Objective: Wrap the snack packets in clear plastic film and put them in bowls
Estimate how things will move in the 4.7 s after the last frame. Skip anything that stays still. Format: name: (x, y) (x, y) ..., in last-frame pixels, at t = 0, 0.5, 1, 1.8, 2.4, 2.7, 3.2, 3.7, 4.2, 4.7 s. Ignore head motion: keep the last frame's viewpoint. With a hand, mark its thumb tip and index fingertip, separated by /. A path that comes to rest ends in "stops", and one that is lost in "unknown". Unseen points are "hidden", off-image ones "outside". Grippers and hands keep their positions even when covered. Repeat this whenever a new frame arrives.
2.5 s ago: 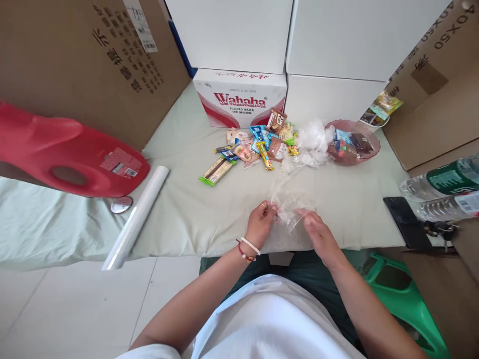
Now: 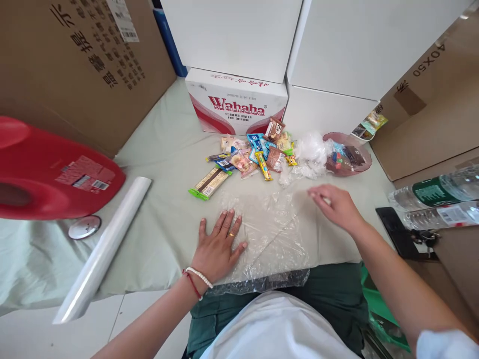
clear plastic film sheet: (266, 239) (267, 240) (276, 236) (262, 245) (260, 246) (257, 231) (255, 233) (249, 229) (268, 235) (265, 231)
brown snack packet: (275, 160) (278, 160) (272, 183) (258, 234) (257, 235) (257, 235) (257, 235) (254, 232) (261, 234) (257, 227)
left hand: (244, 242)/(243, 218) (244, 243)/(244, 219) (248, 241)/(243, 218) (234, 246)/(231, 225) (223, 283)/(233, 260) (221, 240)/(220, 250) (218, 231)/(215, 220) (230, 220)/(225, 212) (256, 240)/(266, 230) (261, 245)/(266, 231)
right hand: (311, 194)/(304, 195) (278, 153)/(273, 150) unknown

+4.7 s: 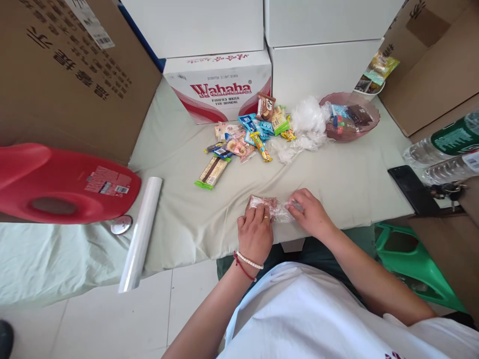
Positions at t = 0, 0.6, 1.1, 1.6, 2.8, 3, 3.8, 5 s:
clear plastic film sheet: (269, 208) (314, 173) (358, 139) hidden hidden hidden hidden hidden
brown snack packet: (263, 206) (310, 173) (356, 141) hidden hidden hidden hidden hidden
clear plastic film sheet: hidden hidden hidden hidden (296, 205) (289, 211) (293, 214) (274, 202)
left hand: (267, 221)/(271, 208) (224, 241)/(226, 236) (229, 226)/(228, 223) (227, 228)/(227, 223) (295, 210)/(285, 211) (281, 211)/(274, 211) (298, 224)/(286, 207) (259, 213)/(264, 193)
right hand: (286, 207)/(285, 207) (238, 224)/(242, 204) (370, 140)/(366, 132) unknown

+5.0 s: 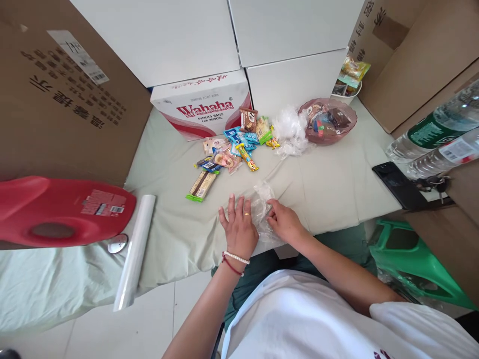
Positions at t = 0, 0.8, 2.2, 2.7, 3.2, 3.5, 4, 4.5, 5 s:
clear plastic film sheet: (262, 209) (277, 219) (265, 199) (270, 202) (269, 211) (257, 211) (251, 220) (258, 214) (257, 212)
brown snack packet: (249, 120) (249, 120) (249, 120) (249, 120) (249, 120) (249, 120) (246, 119) (271, 149) (305, 188)
left hand: (247, 222)/(251, 202) (246, 202)/(247, 211) (238, 211)/(239, 199) (243, 217)/(259, 201) (238, 222)/(241, 204) (232, 229)/(239, 211) (232, 230)/(226, 239) (229, 229)/(236, 223) (236, 227)/(223, 208)
right hand: (268, 220)/(265, 204) (296, 202)/(294, 205) (293, 185)/(294, 187) (278, 189)/(281, 178) (301, 177)/(302, 174) (282, 194)/(278, 196) (240, 119)/(252, 117) unknown

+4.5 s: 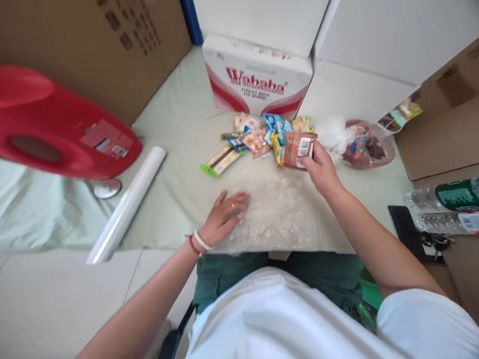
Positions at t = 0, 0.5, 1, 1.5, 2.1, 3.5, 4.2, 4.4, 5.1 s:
clear plastic film sheet: (273, 214) (269, 211) (262, 204) (257, 215) (270, 210) (248, 209) (246, 211) (246, 208) (261, 219)
brown snack packet: (306, 155) (327, 206) (280, 189) (281, 203) (281, 202) (252, 207) (249, 206) (261, 216) (261, 216)
left hand: (239, 219)/(247, 215) (245, 219)/(238, 194) (239, 217)/(235, 217) (230, 209)/(214, 201) (239, 228)/(255, 212) (232, 223)/(231, 192) (225, 216)/(219, 194) (220, 211)/(209, 191) (233, 209)/(224, 215)

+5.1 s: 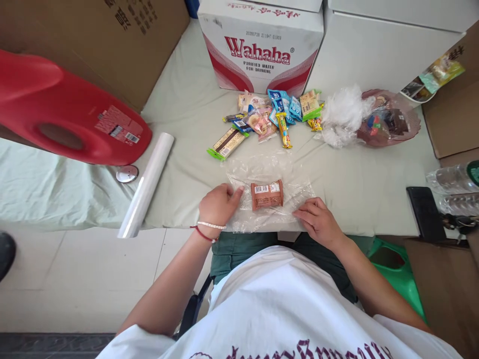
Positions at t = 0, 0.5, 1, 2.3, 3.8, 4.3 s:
clear plastic film sheet: (268, 197) (271, 200) (271, 199) (250, 189) (240, 186) (244, 185)
brown snack packet: (266, 194) (266, 194) (266, 194) (256, 193) (257, 188) (253, 189)
left hand: (241, 189)/(232, 195) (245, 190)/(232, 184) (233, 214)/(250, 201) (225, 199)/(224, 198) (207, 210)/(196, 205) (262, 207)/(270, 195)
right hand: (301, 218)/(289, 216) (300, 222)/(289, 219) (302, 222)/(290, 217) (267, 180)/(266, 181) (258, 174)/(258, 177) (260, 177)/(260, 178)

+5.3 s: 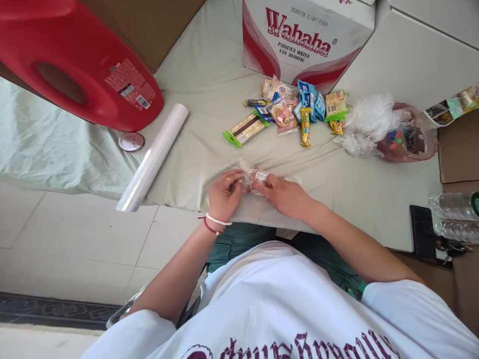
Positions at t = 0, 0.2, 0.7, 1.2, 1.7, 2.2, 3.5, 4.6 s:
clear plastic film sheet: (256, 182) (254, 181) (273, 185) (274, 186) (255, 181) (263, 179) hidden hidden
left hand: (240, 180)/(244, 177) (216, 160)/(217, 164) (268, 188)/(268, 184) (271, 204)/(280, 187) (267, 208)/(275, 194) (260, 188)/(257, 182) (240, 196)/(248, 191) (321, 192)/(310, 186)
right hand: (268, 196)/(252, 185) (267, 195)/(250, 187) (265, 199)/(255, 194) (286, 188)/(289, 180) (260, 175)/(259, 176) (267, 182)/(263, 167) unknown

